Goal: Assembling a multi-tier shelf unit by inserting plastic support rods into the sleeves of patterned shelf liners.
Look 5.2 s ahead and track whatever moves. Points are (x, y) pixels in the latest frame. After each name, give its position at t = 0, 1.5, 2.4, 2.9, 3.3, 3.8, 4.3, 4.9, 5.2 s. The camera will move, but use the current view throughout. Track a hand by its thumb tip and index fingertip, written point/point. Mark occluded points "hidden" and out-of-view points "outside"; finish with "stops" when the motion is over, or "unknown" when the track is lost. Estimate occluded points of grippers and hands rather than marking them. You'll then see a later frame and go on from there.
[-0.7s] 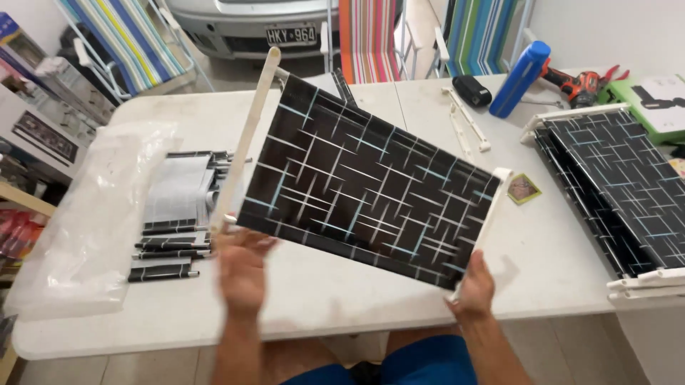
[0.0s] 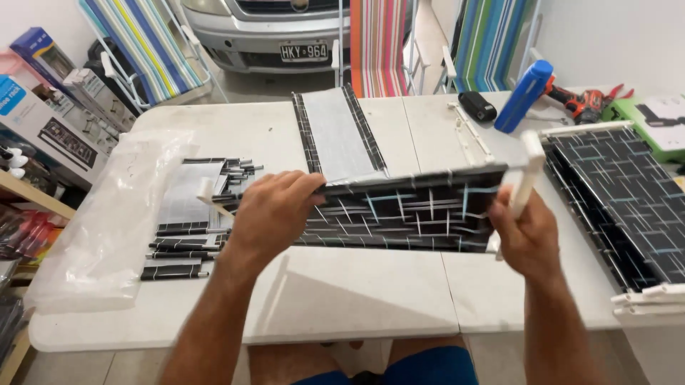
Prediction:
black patterned shelf panel with white end brackets: (375, 212) (400, 174) (406, 163) (410, 160) (408, 163) (410, 164) (401, 189) (391, 282) (385, 287)
left hand: (324, 195)/(322, 184) (346, 213)/(337, 207) (349, 220)/(347, 223) (347, 221)/(345, 226) (345, 224)/(342, 229) (347, 228)/(341, 231) (301, 217)/(304, 228) (273, 233)/(285, 232) (259, 258)/(264, 256)
right hand: (495, 205)/(496, 212) (436, 224)/(462, 196) (428, 209)/(433, 214) (427, 210)/(432, 213) (426, 211)/(430, 213) (428, 212)/(432, 216) (437, 253)/(433, 244) (502, 226)/(509, 191) (508, 203)/(485, 198)

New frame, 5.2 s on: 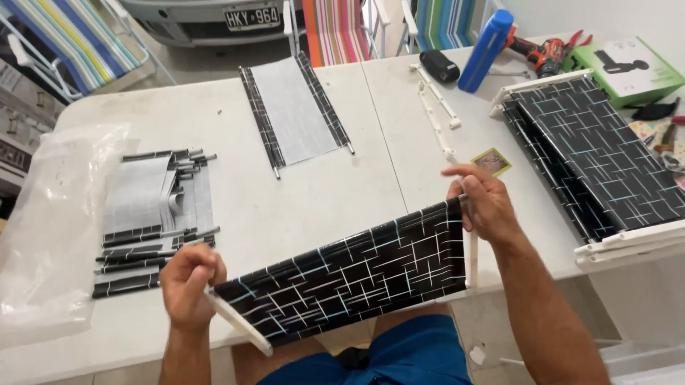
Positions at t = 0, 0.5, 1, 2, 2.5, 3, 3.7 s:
black patterned shelf panel with white end brackets: (351, 275) (336, 302) (337, 283) (337, 212) (617, 109) (615, 146) (580, 124)
left hand: (207, 268)/(213, 265) (176, 247)/(191, 262) (179, 239)/(197, 252) (234, 270)/(239, 260) (286, 272)/(285, 259) (295, 277)/(298, 272) (280, 161)/(265, 159)
right hand: (466, 177)/(443, 174) (467, 200)/(446, 211) (473, 192)/(458, 202) (451, 221)/(452, 239) (647, 256)/(638, 258) (652, 232)/(684, 232) (432, 265)/(438, 253)

